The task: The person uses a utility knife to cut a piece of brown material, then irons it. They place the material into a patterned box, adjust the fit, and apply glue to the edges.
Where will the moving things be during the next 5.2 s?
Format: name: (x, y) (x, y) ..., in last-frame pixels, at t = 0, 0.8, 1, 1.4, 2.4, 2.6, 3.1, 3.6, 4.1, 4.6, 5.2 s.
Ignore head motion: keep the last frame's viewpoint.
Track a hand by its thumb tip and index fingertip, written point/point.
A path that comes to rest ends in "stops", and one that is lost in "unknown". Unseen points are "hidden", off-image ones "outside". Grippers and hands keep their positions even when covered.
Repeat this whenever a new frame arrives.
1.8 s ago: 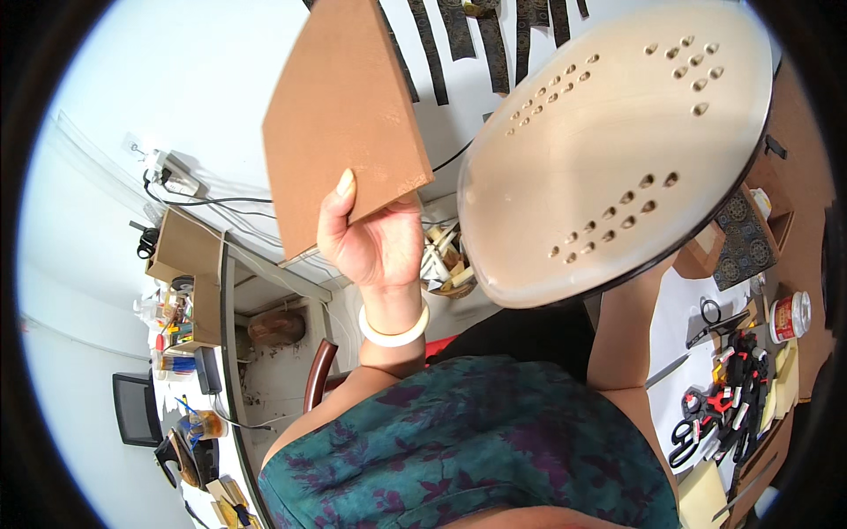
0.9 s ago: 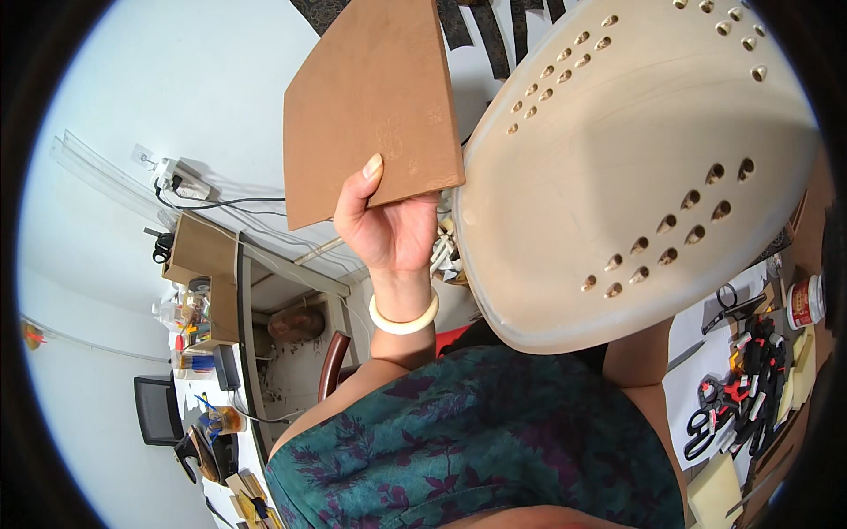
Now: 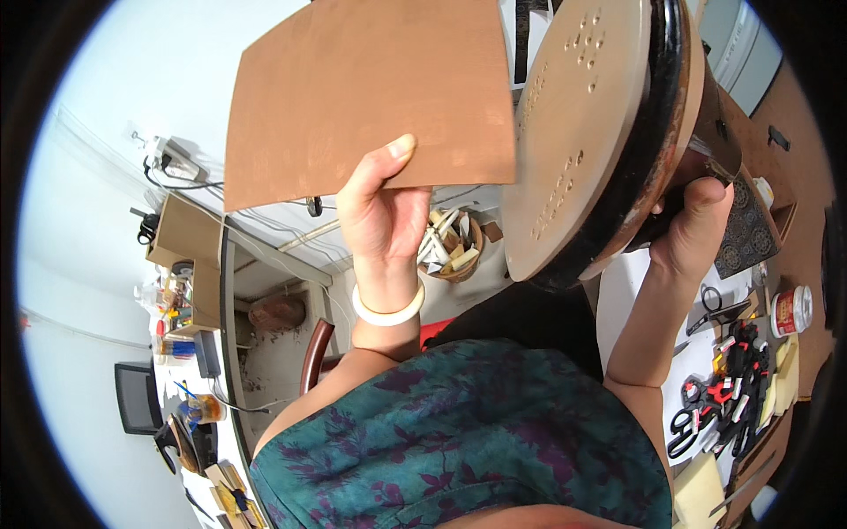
brown fabric-covered lid panel: (371, 99) (348, 128) (342, 136) (325, 106) (397, 116) (408, 141) (439, 173) (443, 187) (463, 204) (553, 198) (784, 253)
black and copper steam iron: (615, 139) (628, 148) (624, 150) (639, 164) (707, 142) (710, 47) (580, 61) (574, 75) (589, 55) stops
left hand: (387, 151)/(382, 101) (421, 158)/(418, 126) (421, 160)/(420, 129) (454, 189)/(439, 139) (453, 253)/(455, 231) (443, 259)/(444, 232) (441, 270)/(443, 226) (450, 281)/(460, 236) (458, 292)/(473, 249) (433, 181)/(470, 167) (729, 118)/outside
right hand: (709, 191)/(678, 133) (690, 197)/(682, 141) (687, 198)/(676, 144) (702, 211)/(690, 170) (769, 190)/(765, 159) (746, 38)/(750, 45) (592, 50)/(578, 30) (560, 23)/(544, 15) (477, 68)/(492, 95) (647, 111)/(626, 108) (769, 214)/(743, 168)

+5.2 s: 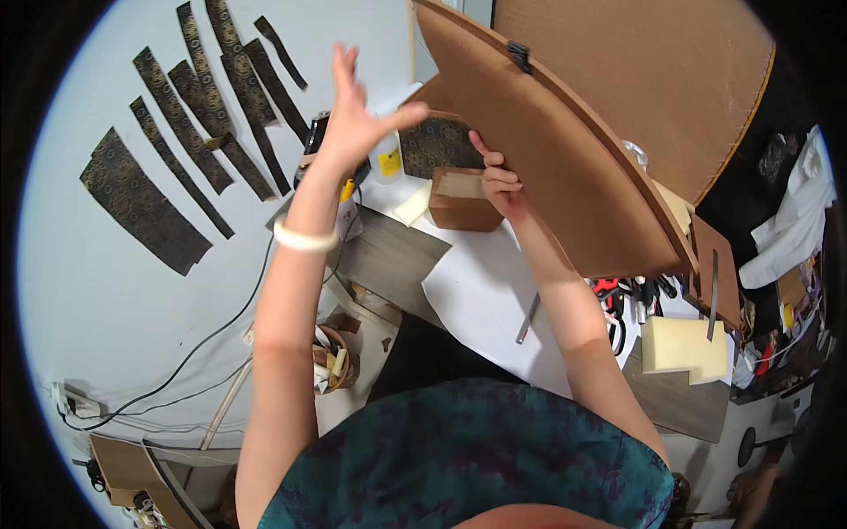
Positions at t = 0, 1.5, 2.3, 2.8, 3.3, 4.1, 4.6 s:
brown fabric-covered lid panel: (556, 152) (507, 58) (507, 60) (492, 65) (498, 60) (507, 54) (520, 41)
small brown box insert: (463, 198) (463, 198) (463, 198) (463, 198) (466, 200) (475, 231) (492, 78)
left hand: (422, 112)/(336, 46) (449, 24)/(449, 26) (453, 26)/(453, 26) (461, 7)/(455, 1) (461, 3)/outside (463, 12)/outside (461, 11)/outside
right hand: (521, 140)/(475, 130) (549, 87)/(556, 80) (546, 87)/(560, 84) (618, 109)/(619, 119) (492, 243)/(481, 189) (491, 258)/(480, 203) (505, 93)/(494, 45)

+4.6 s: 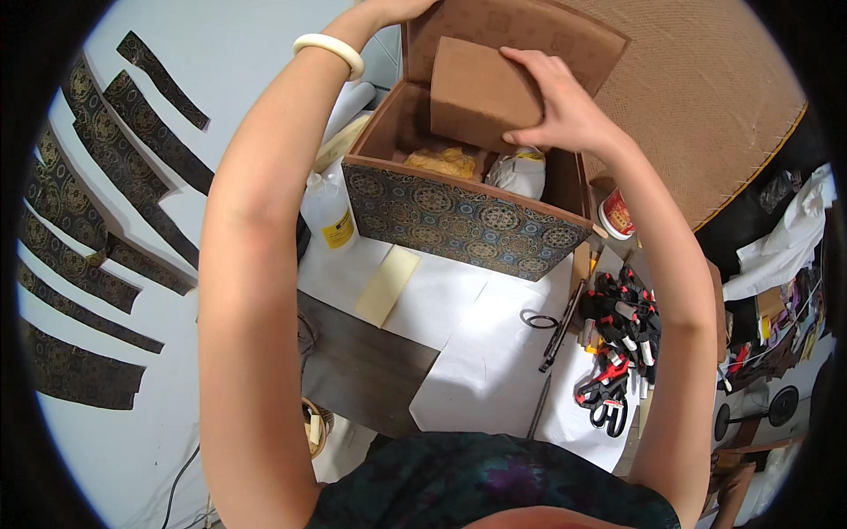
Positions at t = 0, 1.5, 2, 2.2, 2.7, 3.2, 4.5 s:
brown fabric-covered lid panel: (529, 40) (551, 21) (515, 37) (540, 59) (508, 93) (497, 125) (473, 76)
small brown box insert: (486, 95) (468, 74) (462, 79) (466, 89) (448, 123) hidden (440, 142)
left hand: outside outside (446, 40)/outside (441, 55)/outside (412, 90)/(422, 39) (402, 124)/(410, 104) (425, 145)/(449, 115)
right hand: (514, 130)/(506, 50) (495, 116)/(461, 82) (473, 126)/(453, 92) (481, 126)/(452, 105) (457, 159)/(448, 154) (462, 171)/(457, 162) (545, 75)/(573, 67)

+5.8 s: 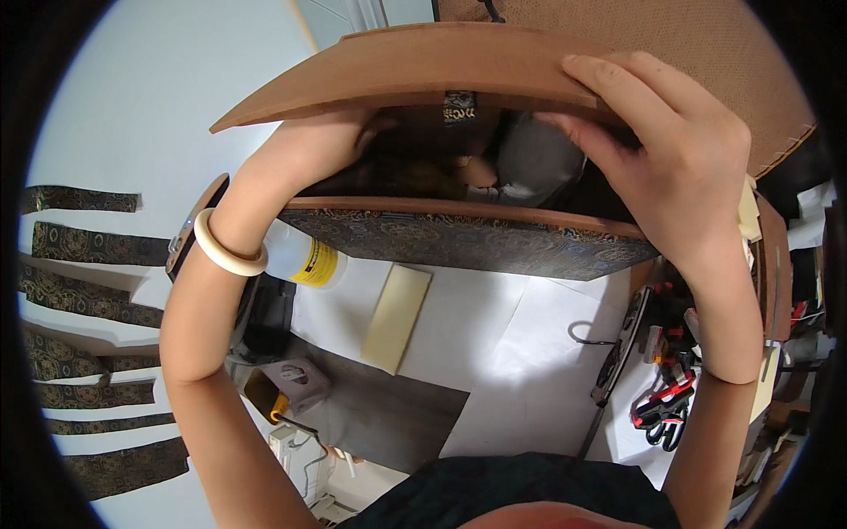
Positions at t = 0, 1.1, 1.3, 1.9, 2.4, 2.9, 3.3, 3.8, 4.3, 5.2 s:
brown fabric-covered lid panel: (430, 69) (439, 55) (428, 26) outside outside (420, 6) (413, 61) (418, 77) (401, 79) (387, 59)
small brown box insert: (423, 135) (424, 122) (425, 110) (432, 101) (427, 98) (427, 108) (429, 124) (422, 135) (424, 128) (427, 107)
left hand: (378, 122)/(392, 84) (394, 112)/(381, 92) (394, 113)/(396, 85) (405, 103)/(402, 80) (407, 104)/(396, 81) (405, 115)/(394, 84) (372, 116)/(367, 97) (361, 137)/(363, 122) (361, 145)/(359, 124) (356, 131)/(357, 91)
right hand: (582, 123)/(583, 69) (555, 86)/(585, 67) (559, 54)/(601, 39) outside outside (555, 11)/outside (555, 93)/(576, 59) (540, 133)/(575, 106) (547, 124)/(571, 81) (558, 70)/(571, 39)

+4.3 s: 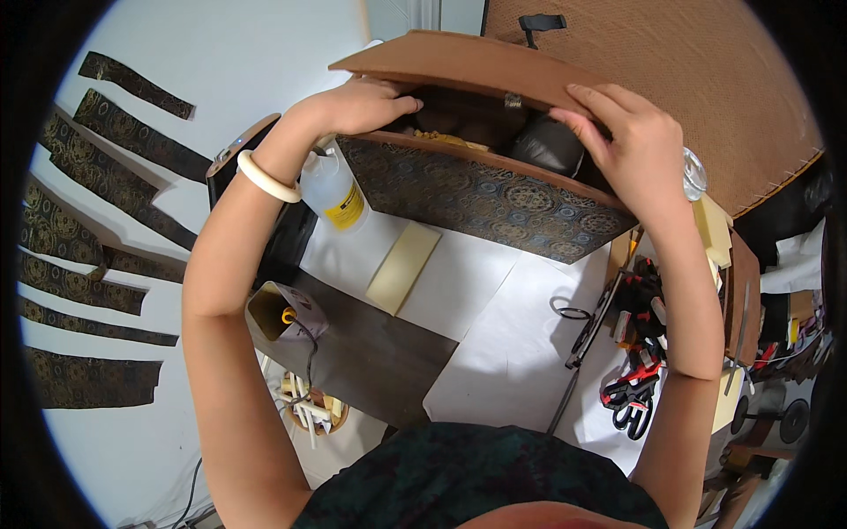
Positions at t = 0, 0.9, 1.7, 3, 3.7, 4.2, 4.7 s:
brown fabric-covered lid panel: (476, 69) (474, 53) (495, 67) (493, 127) (507, 103) stops
left hand: (411, 116)/(407, 102) (408, 105)/(413, 76) (395, 108)/(398, 90) (397, 47)/(421, 66) outside unknown
right hand: (559, 117)/(579, 96) (571, 86)/(584, 70) (561, 112)/(581, 85) (618, 137)/(593, 139) (774, 212)/(760, 163) unknown

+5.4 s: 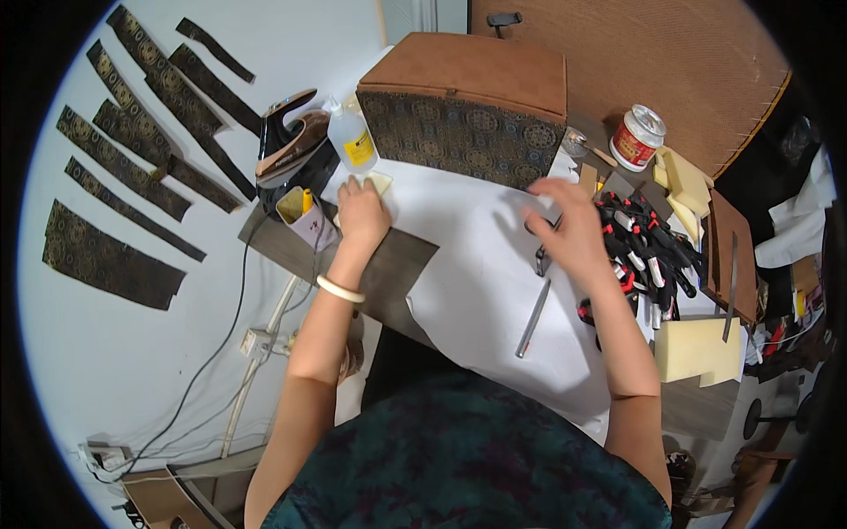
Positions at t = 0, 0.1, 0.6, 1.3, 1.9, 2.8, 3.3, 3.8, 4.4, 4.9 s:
brown fabric-covered lid panel: (470, 69) (470, 69) (470, 69) (470, 69) (470, 69) (493, 104) (500, 156) (483, 142) (498, 142) (498, 173)
large patterned box: (463, 128) (463, 128) (463, 128) (463, 128) (463, 128) (477, 170) (481, 225) (465, 215) (481, 224) (483, 260)
pale yellow sponge strip: (371, 189) (369, 192) (363, 205) (363, 205) (363, 205) (363, 205) (363, 205) (363, 205) hidden hidden
black-handled scissors: (537, 227) (537, 227) (564, 198) (591, 166) (623, 186) (623, 186) (623, 186) (623, 186) (623, 186) hidden
long black and silver tool: (544, 257) (544, 257) (575, 201) (603, 179) hidden hidden hidden hidden hidden hidden
slim silver utility knife: (533, 317) (533, 317) (533, 317) (533, 317) (533, 317) (533, 317) (533, 317) (598, 349) (653, 362) (653, 362)
left hand: (378, 194)/(367, 174) (380, 143)/(363, 127) (366, 72)/(365, 75) (368, 72)/(364, 75) (354, 71)/(361, 78) (360, 94)/(374, 95) (330, 149)/(349, 144) (317, 156)/(338, 148) (331, 148)/(367, 144) (326, 184)/(356, 164)
right hand: (531, 208)/(539, 190) (563, 150)/(572, 138) (523, 226)/(530, 215) (554, 198)/(568, 182) (574, 141)/(580, 136) (618, 135)/(591, 131) (639, 221)/(622, 204) (588, 361)/(610, 342) (629, 204)/(613, 175) (654, 250)/(643, 208)

